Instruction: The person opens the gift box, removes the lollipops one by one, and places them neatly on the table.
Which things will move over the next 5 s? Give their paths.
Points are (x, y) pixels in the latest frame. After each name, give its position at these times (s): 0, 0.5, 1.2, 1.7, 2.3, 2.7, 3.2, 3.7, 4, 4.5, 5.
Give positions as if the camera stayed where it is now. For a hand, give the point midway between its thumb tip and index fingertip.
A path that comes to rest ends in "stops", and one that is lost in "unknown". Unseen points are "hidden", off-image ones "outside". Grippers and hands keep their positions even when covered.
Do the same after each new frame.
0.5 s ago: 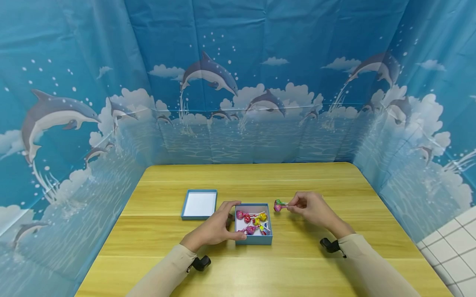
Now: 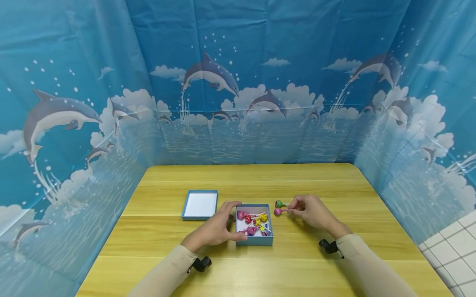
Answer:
right hand: (296, 212) (297, 213) (297, 211) (297, 211) (298, 209) (296, 209) (292, 210) (287, 210) (283, 210) (275, 213) (266, 221)

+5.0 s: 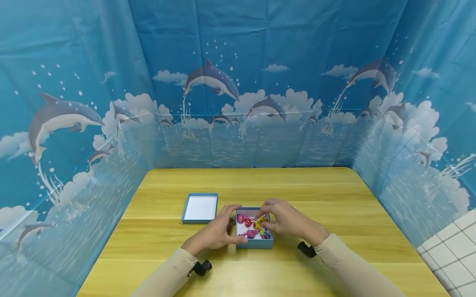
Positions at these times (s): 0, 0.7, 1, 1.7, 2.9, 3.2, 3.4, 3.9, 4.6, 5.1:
pink lollipop: (251, 234) (251, 234) (251, 234) (250, 234) (250, 221) (253, 218) (255, 218) (263, 213) (279, 213) (282, 217)
right hand: (266, 223) (257, 230) (255, 234) (256, 237) (255, 224) (257, 221) (261, 221) (268, 215) (283, 214) (288, 218)

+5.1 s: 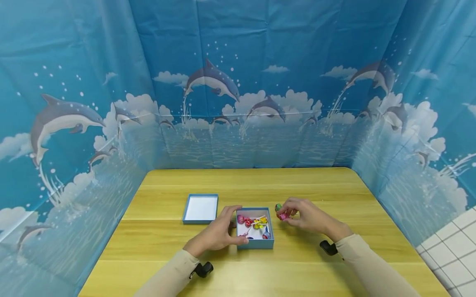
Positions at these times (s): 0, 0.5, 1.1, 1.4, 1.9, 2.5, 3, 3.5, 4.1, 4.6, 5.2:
right hand: (288, 218) (289, 220) (289, 222) (289, 221) (288, 220) (289, 219) (285, 216) (273, 213) (257, 217) (248, 222) (249, 227)

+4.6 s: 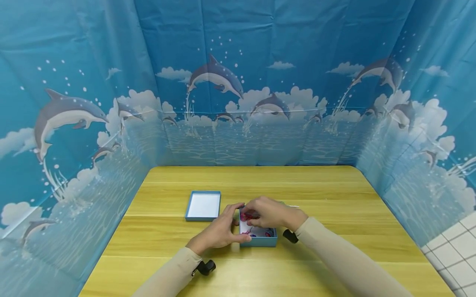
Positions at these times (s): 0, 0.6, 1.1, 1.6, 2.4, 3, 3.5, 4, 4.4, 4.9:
pink lollipop: (244, 217) (247, 217) (247, 221) (247, 223) (248, 219) (251, 215) (257, 215) (263, 216) (269, 217) (276, 217)
right hand: (251, 220) (252, 225) (252, 230) (252, 227) (251, 221) (255, 216) (261, 217) (268, 217) (273, 217) (282, 218)

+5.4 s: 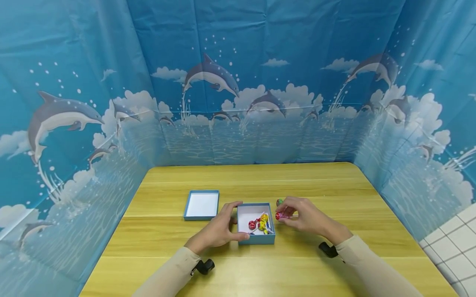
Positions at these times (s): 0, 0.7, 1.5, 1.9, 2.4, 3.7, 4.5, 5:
right hand: (286, 217) (292, 221) (292, 224) (292, 222) (292, 221) (279, 214) (264, 217) (258, 222)

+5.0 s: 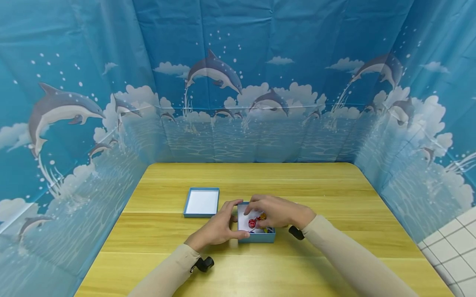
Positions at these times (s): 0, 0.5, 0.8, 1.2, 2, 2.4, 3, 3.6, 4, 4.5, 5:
red lollipop: (252, 224) (252, 224) (252, 221) (252, 220) (251, 216) (252, 217) (258, 215) (264, 217) (269, 217) (273, 217) (279, 219)
right hand: (258, 221) (254, 226) (256, 226) (256, 226) (253, 223) (255, 222) (262, 218) (268, 221) (273, 220) (278, 219) (283, 221)

